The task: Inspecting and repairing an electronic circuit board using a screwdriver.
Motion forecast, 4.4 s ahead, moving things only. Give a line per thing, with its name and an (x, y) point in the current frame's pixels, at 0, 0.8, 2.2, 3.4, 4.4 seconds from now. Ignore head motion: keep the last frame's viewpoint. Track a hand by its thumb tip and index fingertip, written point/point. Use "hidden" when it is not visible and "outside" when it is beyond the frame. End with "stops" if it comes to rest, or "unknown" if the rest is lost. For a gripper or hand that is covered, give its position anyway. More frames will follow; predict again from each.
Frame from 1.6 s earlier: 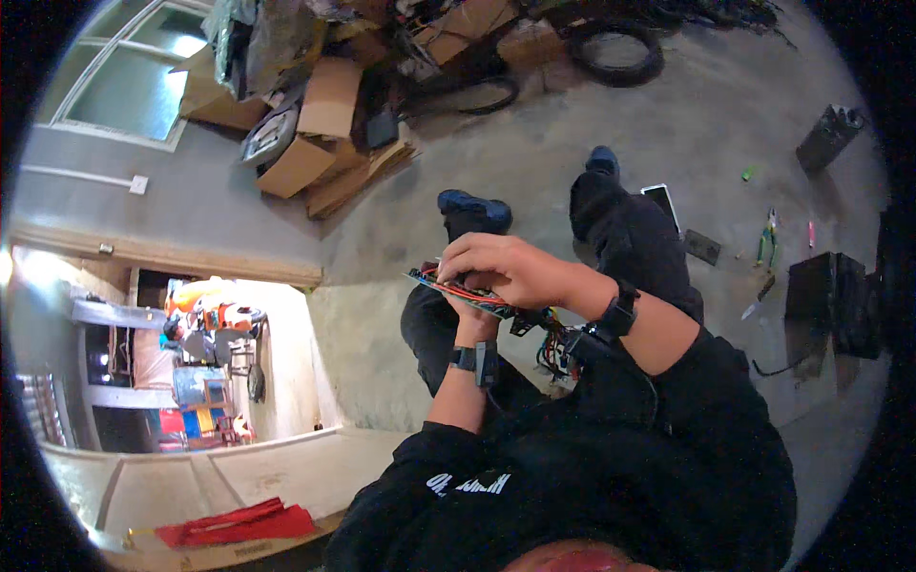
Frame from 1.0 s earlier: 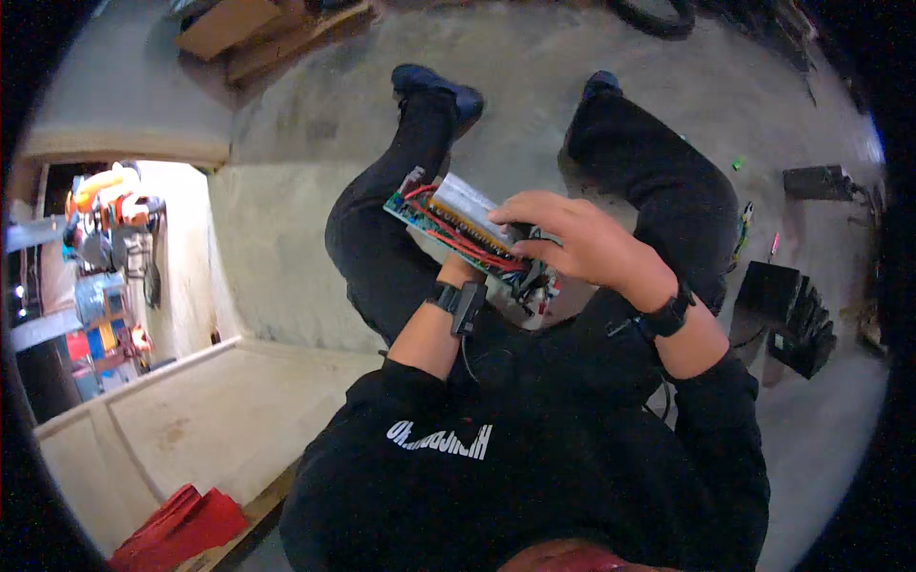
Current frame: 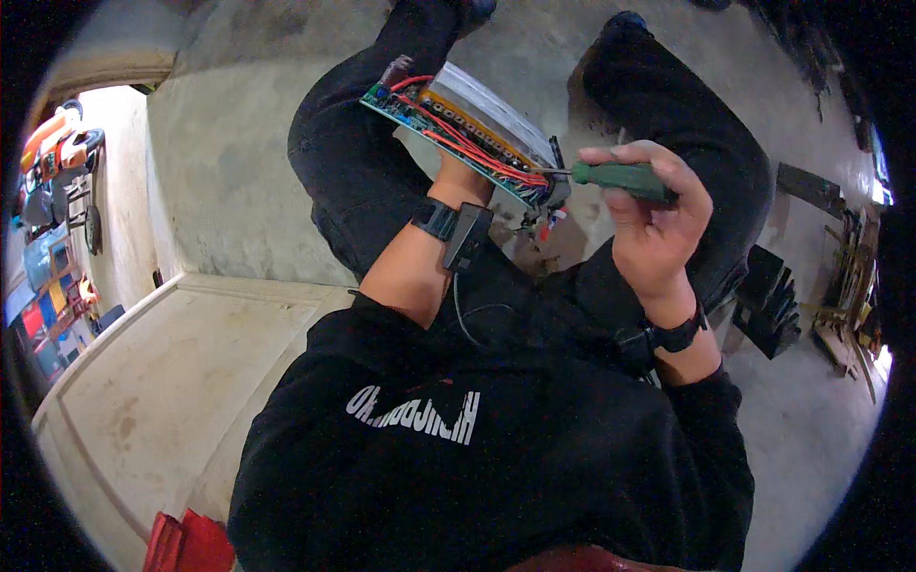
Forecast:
green-handled screwdriver: (607, 176) (590, 193) (583, 202) (582, 200) (596, 179)
left hand: (474, 107)/(502, 104) (446, 108)/(483, 99) (440, 108)/(482, 97) (447, 108)/(485, 99) (463, 108)/(500, 107)
right hand: (598, 195)/(645, 160) (578, 218)/(605, 192) (594, 231)/(592, 209) (600, 228)/(600, 215) (617, 198)/(618, 167)

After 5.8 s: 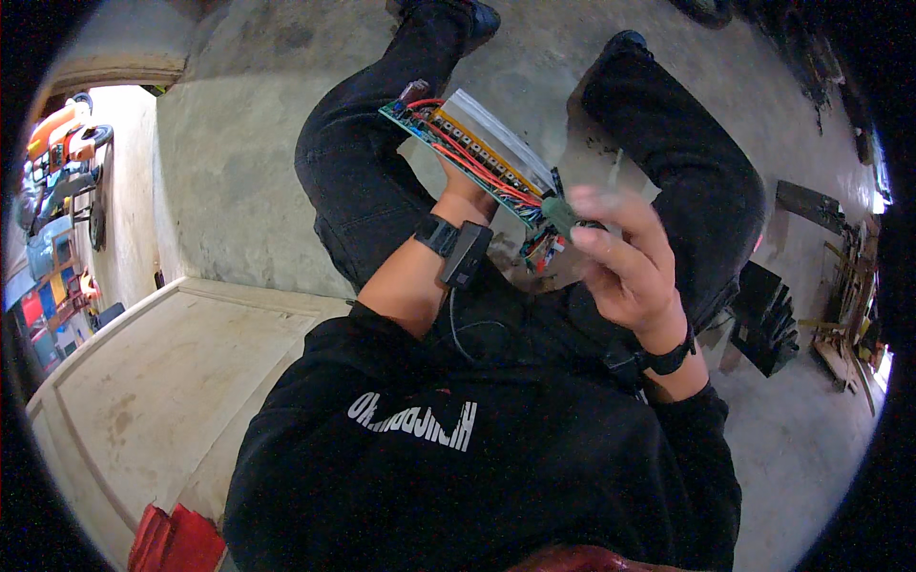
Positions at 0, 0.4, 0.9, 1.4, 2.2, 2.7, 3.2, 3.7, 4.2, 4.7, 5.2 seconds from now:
green-handled screwdriver: (563, 217) (563, 215) (568, 211) (554, 213) (564, 208) (558, 223) (565, 213) (699, 178) (625, 181) (611, 179) (603, 182)
right hand: (568, 255)/(563, 235) (579, 250)/(575, 224) (575, 248)/(572, 220) (562, 258)/(550, 242) (576, 250)/(563, 229) (569, 264)/(561, 243) (570, 239)/(569, 205) (707, 170)/(723, 111) (539, 202)/(529, 192) (523, 201)/(517, 192) (515, 208)/(513, 199)

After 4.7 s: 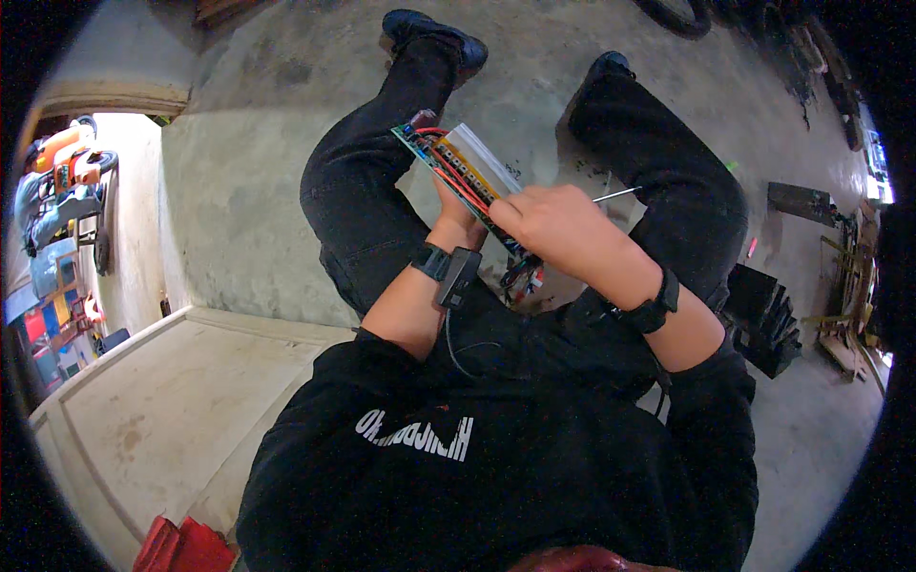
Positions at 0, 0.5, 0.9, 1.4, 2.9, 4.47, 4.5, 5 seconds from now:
green-handled screwdriver: (600, 199) (592, 201) (596, 208) (595, 209) (592, 210) (621, 157) (634, 152) (561, 199)
left hand: (444, 149)/(471, 150) (439, 147)/(472, 147) (434, 148)/(478, 145) (427, 146)/(473, 143) (428, 149)/(477, 147) (482, 163)/(512, 172) (483, 164)/(512, 172) (499, 175)/(520, 171)
right hand: (519, 225)/(513, 216) (512, 231)/(510, 223) (515, 233)/(514, 224) (514, 235)/(510, 226) (521, 238)/(512, 226) (591, 169)/(605, 105) (612, 164)/(632, 92) (552, 220)/(551, 168)

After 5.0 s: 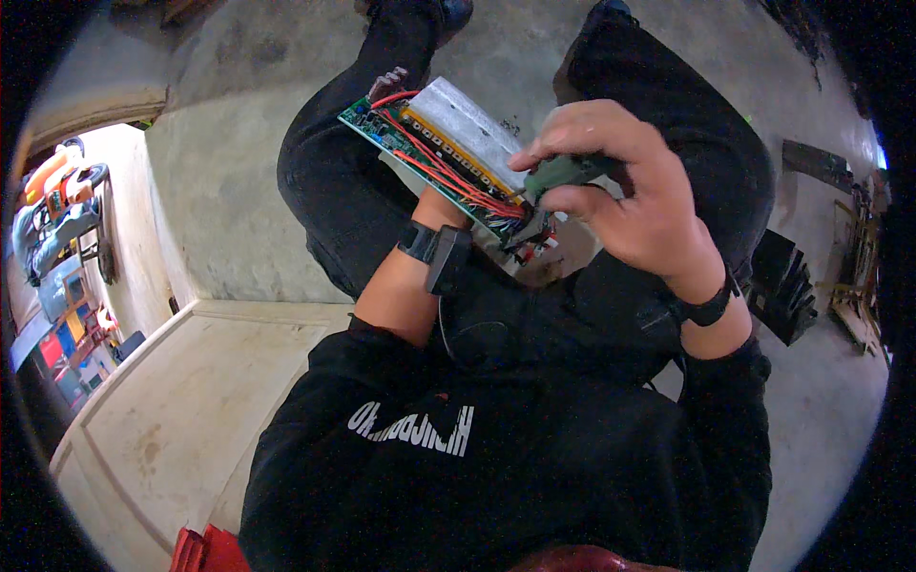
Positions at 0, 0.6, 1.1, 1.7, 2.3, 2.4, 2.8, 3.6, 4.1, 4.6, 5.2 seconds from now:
green-handled screwdriver: (555, 174) (545, 165) (617, 34) (552, 104) (544, 106) (545, 107) (544, 103) (571, 174) (564, 181) (567, 178) (623, 235)
left hand: (489, 138)/(514, 131) (484, 132)/(519, 119) (449, 137)/(485, 124) (467, 168)/(467, 143) (438, 144)/(465, 133) (439, 144)/(466, 135) (443, 146)/(471, 138) (466, 123)/(499, 122) (467, 119)/(499, 128) (465, 117)/(498, 125) (433, 110)/(467, 110)
right hand: (547, 198)/(540, 137) (538, 187)/(535, 124) (626, 18)/outside (542, 98)/(560, 90) (537, 101)/(552, 96) (537, 101)/(552, 96) (537, 92)/(555, 87) (576, 163)/(598, 134) (563, 177)/(584, 151) (573, 159)/(594, 136) (517, 213)/(502, 196)

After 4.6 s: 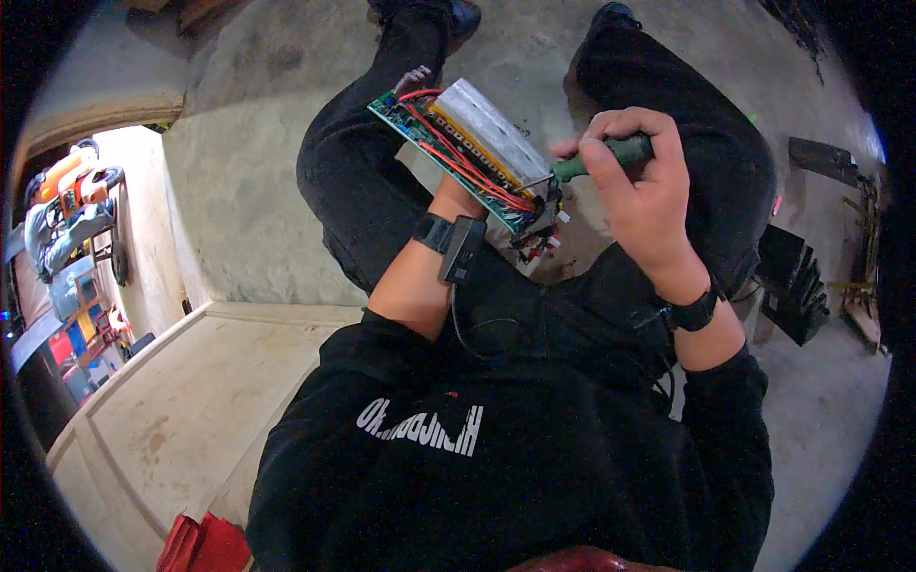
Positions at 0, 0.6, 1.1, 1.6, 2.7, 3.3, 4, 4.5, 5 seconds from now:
green circuit board with aluminum heatsink and wires: (464, 147) (462, 146) (463, 148) (464, 147) (475, 146) (484, 147) (486, 148) (478, 151) (476, 151)
green-handled screwdriver: (581, 164) (636, 223) (619, 210) (608, 209) (601, 198) (603, 181) (605, 181) (551, 180) (617, 194)
left hand: (482, 118)/(514, 126) (451, 113)/(484, 112) (435, 110)/(474, 107) (420, 108)/(473, 106) (427, 103)/(483, 107) (436, 104)/(491, 108) (439, 105)/(493, 111) (452, 112)/(490, 114) (431, 112)/(481, 110)
right hand: (586, 146)/(605, 125) (535, 205)/(520, 188) (520, 205)/(509, 195) (512, 206)/(510, 196) (514, 209)/(513, 196) (522, 204)/(518, 197) (522, 208)/(521, 198) (538, 189)/(542, 175) (526, 207)/(516, 198)

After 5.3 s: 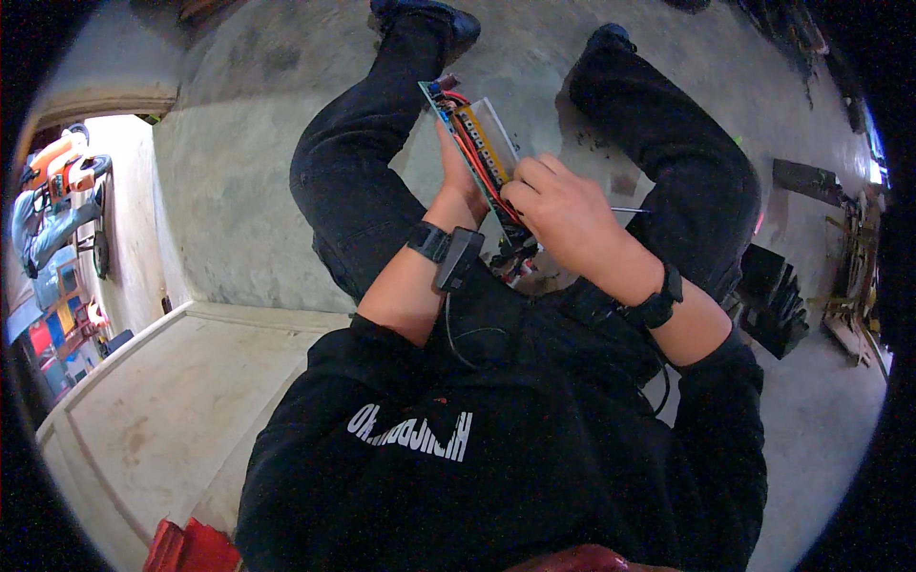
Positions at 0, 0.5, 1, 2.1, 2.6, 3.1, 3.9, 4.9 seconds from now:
green circuit board with aluminum heatsink and wires: (477, 154) (456, 155) (434, 169) (429, 185) (434, 183) (430, 183) (425, 183) (430, 175)
green-handled screwdriver: (617, 209) (624, 206) (555, 252) (543, 277) (641, 252) (640, 257) (546, 271) (554, 247)
left hand: (433, 112)/(490, 116) (443, 130)/(477, 129) (438, 152)/(471, 144) (421, 156)/(458, 136) (389, 147)/(426, 114) (405, 138)/(442, 115) (422, 176)/(460, 165) (428, 171)/(472, 154)
right hand: (527, 212)/(518, 200) (533, 218)/(527, 205) (534, 247)/(520, 195) (531, 271)/(511, 222) (539, 279)/(510, 227) (533, 276)/(512, 225) (520, 263)/(504, 213) (518, 245)/(505, 205)

